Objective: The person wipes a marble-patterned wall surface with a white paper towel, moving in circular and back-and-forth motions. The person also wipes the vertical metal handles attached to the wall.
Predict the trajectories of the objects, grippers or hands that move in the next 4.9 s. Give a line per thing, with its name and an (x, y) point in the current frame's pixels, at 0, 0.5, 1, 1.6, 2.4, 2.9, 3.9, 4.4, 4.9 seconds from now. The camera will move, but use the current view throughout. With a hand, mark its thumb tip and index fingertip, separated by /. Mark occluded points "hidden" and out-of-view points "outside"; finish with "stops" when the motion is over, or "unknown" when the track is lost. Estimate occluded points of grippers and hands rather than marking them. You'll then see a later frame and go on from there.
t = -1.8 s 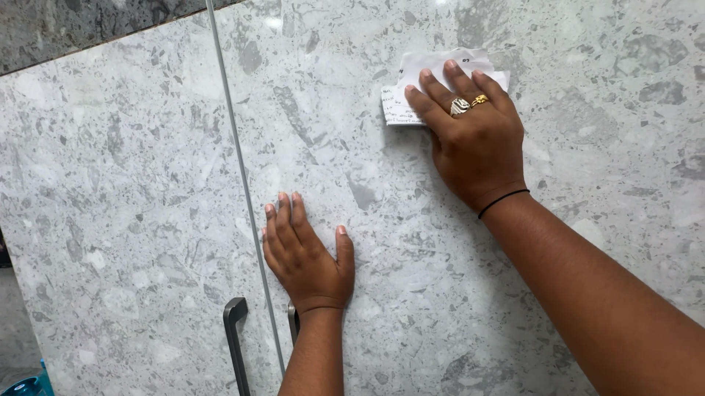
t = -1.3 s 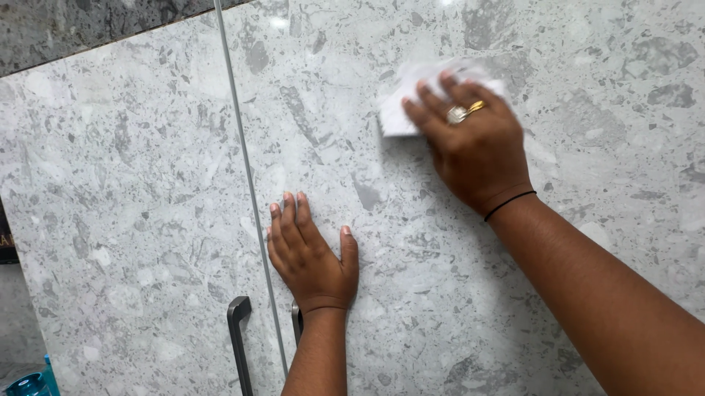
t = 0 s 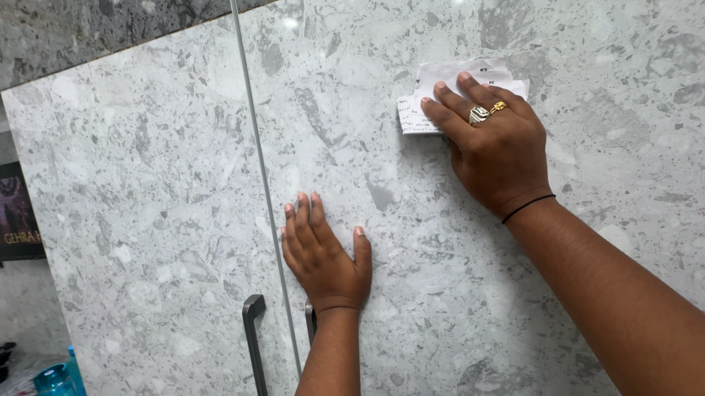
folded white paper with writing: (463, 97) (441, 115) (456, 101) (446, 111) (465, 98) (458, 103) (447, 124) (488, 152) (471, 164)
right hand: (446, 116)/(430, 106) (429, 137)/(415, 129) (451, 127)/(426, 109) (453, 131)/(418, 112) (455, 125)/(430, 100) (455, 122)/(429, 100) (451, 139)/(419, 131) (487, 182)/(449, 156) (471, 184)/(439, 162)

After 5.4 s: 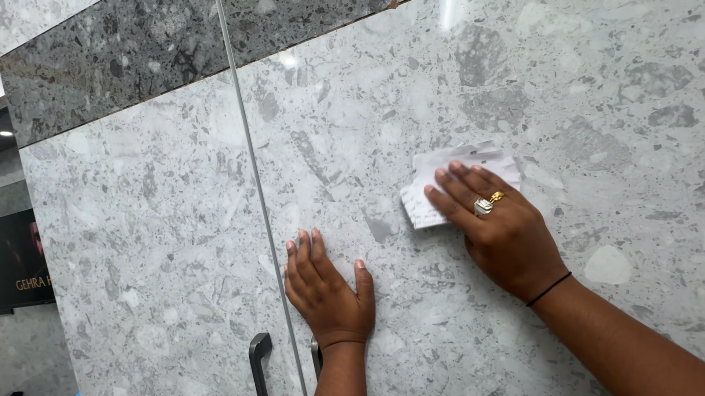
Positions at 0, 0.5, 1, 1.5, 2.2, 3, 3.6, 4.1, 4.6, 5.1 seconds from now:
folded white paper with writing: (459, 185) (451, 194) (453, 192) (451, 205) (450, 200) (449, 200) (454, 199) (461, 188) stops
right hand: (464, 206)/(430, 186) (459, 210)/(423, 196) (458, 213)/(423, 201) (455, 225)/(419, 211) (457, 227)/(417, 211) (454, 222)/(420, 207) (455, 220)/(422, 204) (466, 213)/(426, 195) stops

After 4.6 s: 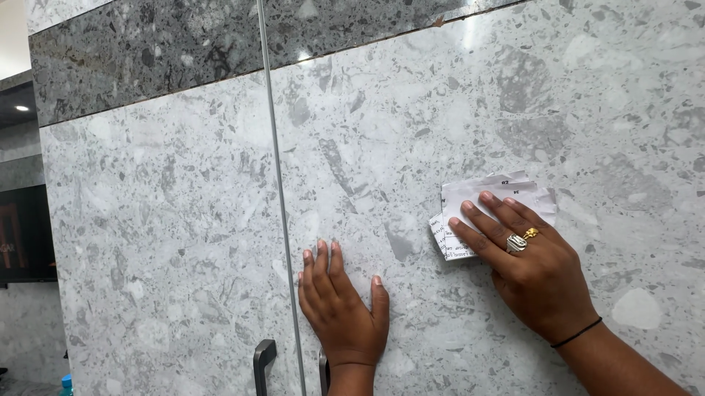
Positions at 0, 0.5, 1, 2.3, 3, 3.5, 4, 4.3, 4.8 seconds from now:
folded white paper with writing: (491, 217) (494, 218) (494, 220) (483, 232) (493, 232) (491, 245) (458, 251) (392, 258) (336, 228)
left hand: (374, 280)/(334, 246) (375, 282)/(333, 248) (374, 283)/(332, 250) (374, 286)/(332, 254) (357, 299)/(323, 255) (352, 305)/(328, 259) (347, 308)/(324, 260) (344, 308)/(322, 260) (301, 307)/(306, 263)
right hand: (492, 240)/(452, 218) (496, 243)/(456, 220) (493, 246)/(459, 222) (482, 253)/(442, 216) (495, 250)/(455, 218) (496, 264)/(456, 230) (457, 269)/(422, 236) (405, 271)/(364, 237) (342, 244)/(313, 211)

